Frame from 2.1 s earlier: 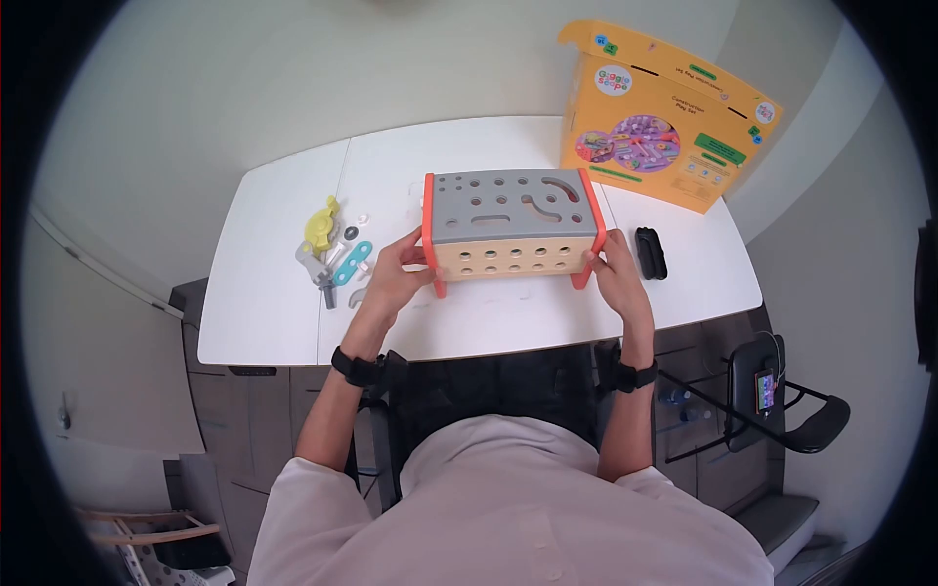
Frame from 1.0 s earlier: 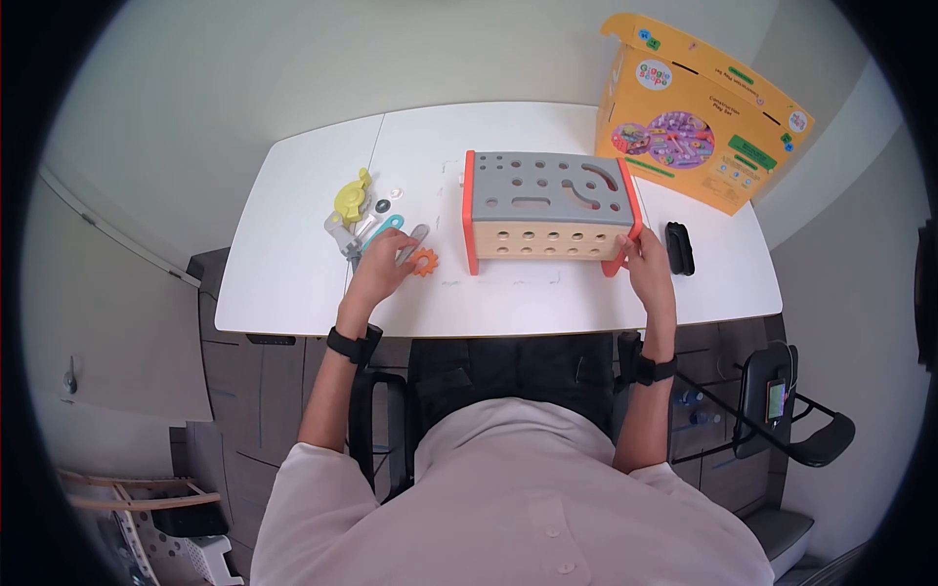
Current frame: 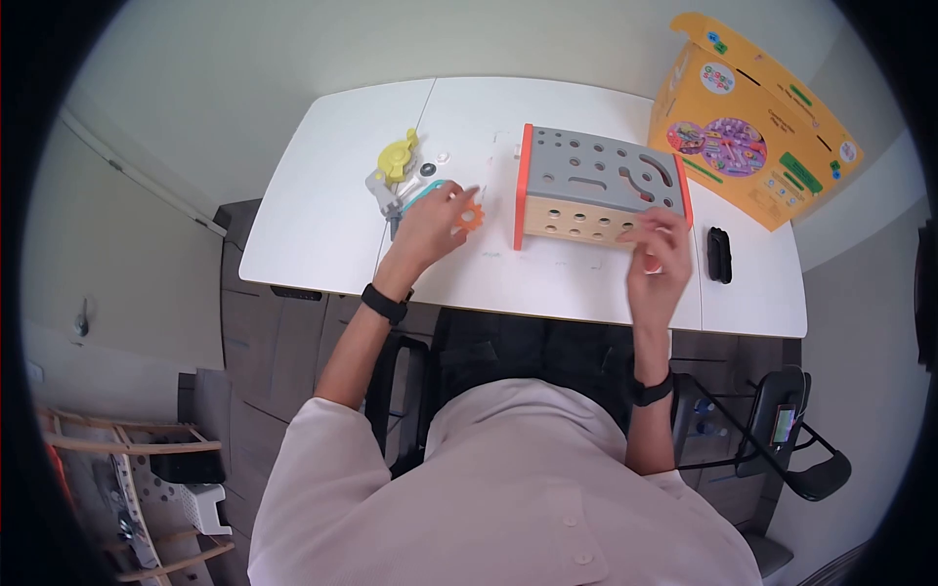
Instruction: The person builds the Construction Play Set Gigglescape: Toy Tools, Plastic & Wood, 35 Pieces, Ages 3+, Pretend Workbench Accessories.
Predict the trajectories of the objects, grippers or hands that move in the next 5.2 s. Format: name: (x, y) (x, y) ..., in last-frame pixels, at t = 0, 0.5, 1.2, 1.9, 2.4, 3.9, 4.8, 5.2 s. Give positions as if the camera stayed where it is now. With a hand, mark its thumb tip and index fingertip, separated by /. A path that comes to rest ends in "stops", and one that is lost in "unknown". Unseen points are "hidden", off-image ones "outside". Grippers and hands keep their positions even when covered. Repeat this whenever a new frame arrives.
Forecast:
orange gear: (469, 218) (545, 251) (582, 250) (592, 246) (584, 246) (583, 216) stops
white toy bolt: (410, 188) (410, 188) (478, 204) (573, 234) (581, 231) stops
left hand: (457, 231)/(477, 192) (516, 260)/(542, 220) (419, 163)/(420, 151) (568, 264)/(582, 258) (570, 269)/(584, 254) (583, 248)/(586, 166) (452, 146)/(459, 139) (400, 215)/(387, 230)
right hand: (647, 243)/(631, 221) (546, 254)/(542, 220) (595, 267)/(586, 221) (609, 263)/(599, 226) (599, 266)/(591, 233) (635, 214)/(623, 190) (635, 215)/(623, 185) (639, 215)/(627, 183)

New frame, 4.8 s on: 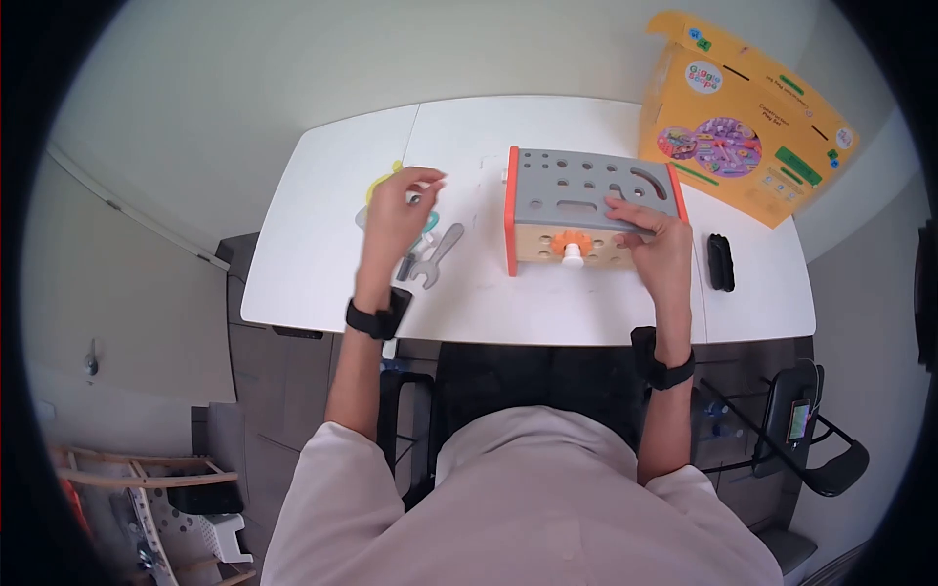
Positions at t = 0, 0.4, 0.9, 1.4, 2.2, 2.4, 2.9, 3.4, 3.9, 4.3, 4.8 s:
dark gray toy nut: (422, 200) (422, 200) (422, 200) (422, 200) (413, 201) (410, 202) (405, 203) (427, 217) (460, 237) (496, 261) hidden
dark gray toy bolt: (406, 267) (406, 267) (406, 267) (406, 267) (406, 267) (406, 267) (406, 267) (406, 267) (398, 263) (534, 270) (713, 256)
left hand: (434, 182)/(441, 173) (391, 252)/(380, 268) (412, 251)/(398, 248) (417, 236)/(407, 228) (429, 190)/(424, 187) (418, 182)/(418, 183) (413, 205)/(412, 195) (404, 249)/(397, 243) (412, 252)/(391, 249) (550, 276)/(525, 259) (517, 271)/(497, 255)
right hand: (627, 236)/(613, 206) (632, 236)/(617, 204) (635, 235)/(621, 201) (631, 237)/(618, 199) (630, 239)/(618, 201) (629, 239)/(619, 202) (628, 236)/(619, 204) (628, 235)/(619, 202) (621, 238)/(615, 209) (535, 297)/(525, 250) (698, 254)/(707, 228)

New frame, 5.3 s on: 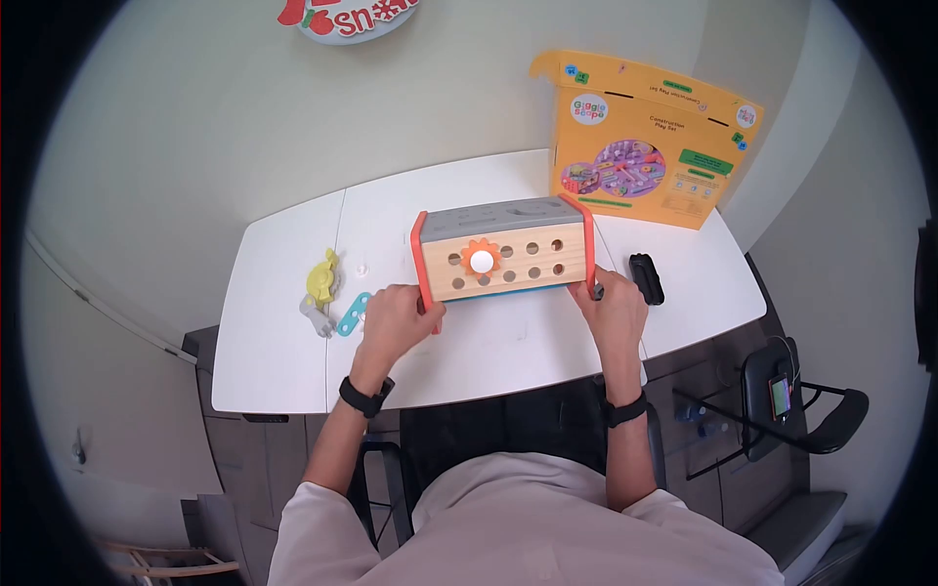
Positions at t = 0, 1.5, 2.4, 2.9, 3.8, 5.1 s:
orange gear: (481, 258) (486, 220) stops
white toy bolt: (481, 261) (486, 209) stops
dark gray toy bolt: (596, 290) hidden (532, 206) hidden hidden hidden
left hand: (439, 302)/(422, 311) (429, 241)/(413, 249) (507, 242)/(516, 244) (513, 241)/(516, 229) (523, 250)/(520, 230) (527, 250)/(525, 231)
right hand: (584, 279)/(595, 279) (572, 255)/(593, 259) (527, 202)/(529, 194) (526, 222)/(523, 217) (528, 228)/(526, 221) (528, 226)/(528, 225)

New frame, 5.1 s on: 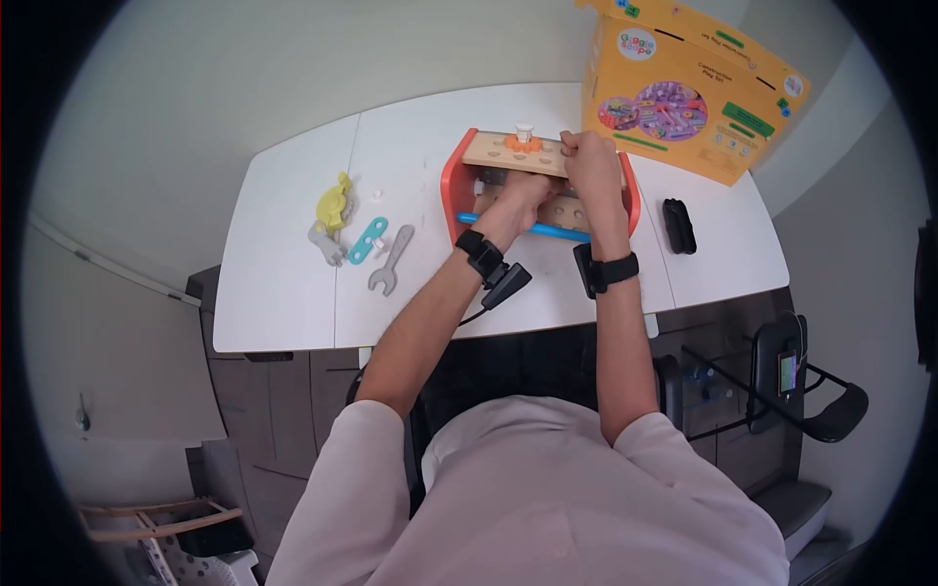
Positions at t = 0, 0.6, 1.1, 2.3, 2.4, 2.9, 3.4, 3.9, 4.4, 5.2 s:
wooden toy workbench: (539, 186) (539, 186) (539, 186) (539, 186) (539, 186) (539, 186) (539, 186) (541, 190) (520, 183) (522, 196)
orange gear: (523, 144) (523, 144) (523, 144) (523, 144) (523, 144) (523, 144) (523, 144) (525, 144) (492, 196) (497, 234)
white toy bolt: (523, 133) (523, 133) (523, 133) (523, 133) (523, 133) (523, 133) (523, 133) (524, 134) (490, 202) (504, 251)
dark gray toy bolt: hidden hidden hidden hidden hidden hidden (578, 153) (574, 154) (550, 190) (556, 238)
left hand: (564, 178)/(562, 158) (558, 180)/(558, 158) (554, 189)/(562, 163) (545, 175)/(545, 157) (550, 179)/(555, 160) (548, 174)/(553, 155) (510, 187)/(528, 183) (451, 157)/(455, 177) (438, 241)/(438, 195) (385, 241)/(379, 224)
right hand: (568, 152)/(567, 152) (569, 146)/(568, 146) (569, 149)/(566, 145) (567, 149)/(565, 144) (569, 149)/(566, 143) (572, 151)/(563, 133) (629, 135)/(634, 119) (618, 165)/(617, 176) (595, 218)/(615, 159) (603, 240)/(606, 198)

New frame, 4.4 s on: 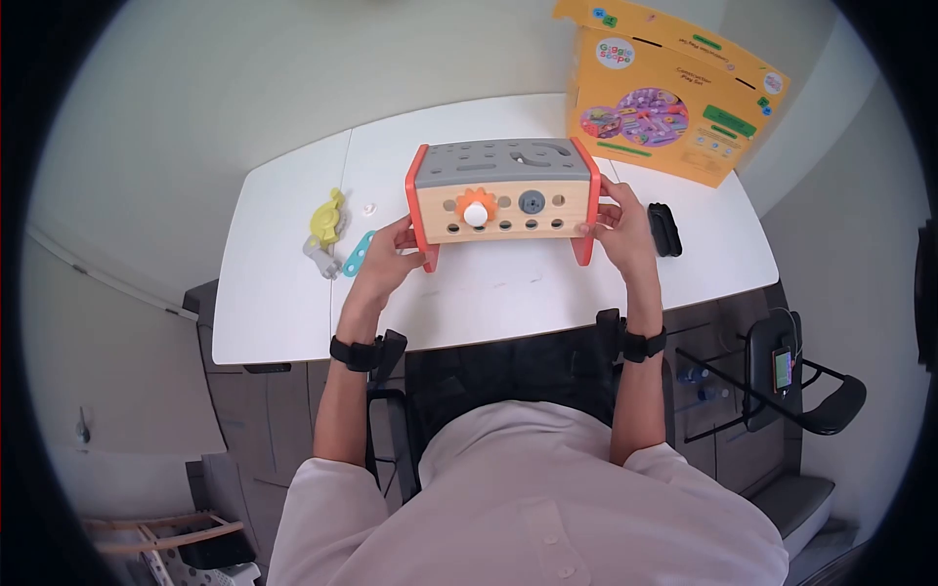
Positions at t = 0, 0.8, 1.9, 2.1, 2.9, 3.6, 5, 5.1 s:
orange gear: (475, 208) (475, 247) stops
white toy bolt: (475, 214) (482, 260) stops
dark gray toy bolt: (532, 201) (535, 247) stops
left hand: (426, 253)/(425, 208) (377, 254)/(370, 237) (575, 207)/(587, 184) (573, 213)/(591, 194) (581, 206)/(586, 189) (580, 204)/(594, 191) (580, 219)/(582, 195) (578, 217)/(583, 193)
right hand: (578, 226)/(595, 168) (586, 246)/(588, 205) (553, 240)/(599, 171) (553, 240)/(601, 171) (552, 239)/(595, 172) (553, 240)/(596, 171) (566, 242)/(588, 169) (569, 242)/(589, 170)

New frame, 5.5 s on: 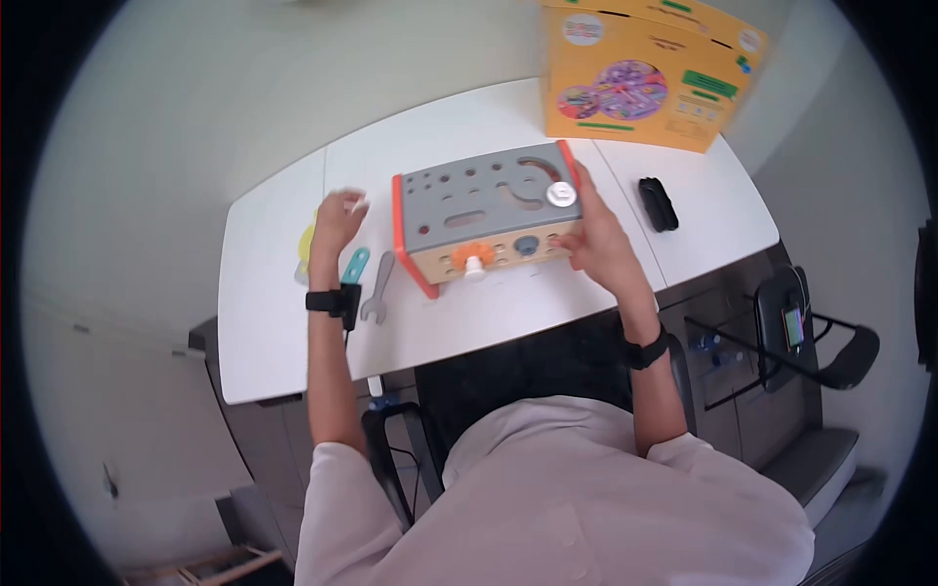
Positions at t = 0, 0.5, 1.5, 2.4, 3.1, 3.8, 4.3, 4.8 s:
yellow and gray toy saw: (305, 246) (305, 246) (312, 249) (295, 210) (393, 177) stops
teal three-hole strip: (355, 267) (355, 267) (355, 267) (355, 267) (352, 269) (350, 272) (325, 269) (433, 228)
left hand: (364, 205)/(361, 194) (362, 235)/(365, 222) (329, 266)/(306, 266) (305, 231)/(287, 216) (418, 163)/(399, 135) (350, 281)/(337, 275) (318, 271)/(316, 257) (405, 206)/(401, 198)
right hand: (562, 235)/(575, 156) (558, 234)/(578, 158) (551, 241)/(571, 160) (550, 239)/(571, 158) (561, 231)/(571, 155) (557, 233)/(567, 153) (564, 207)/(596, 137) (455, 258)/(448, 227)

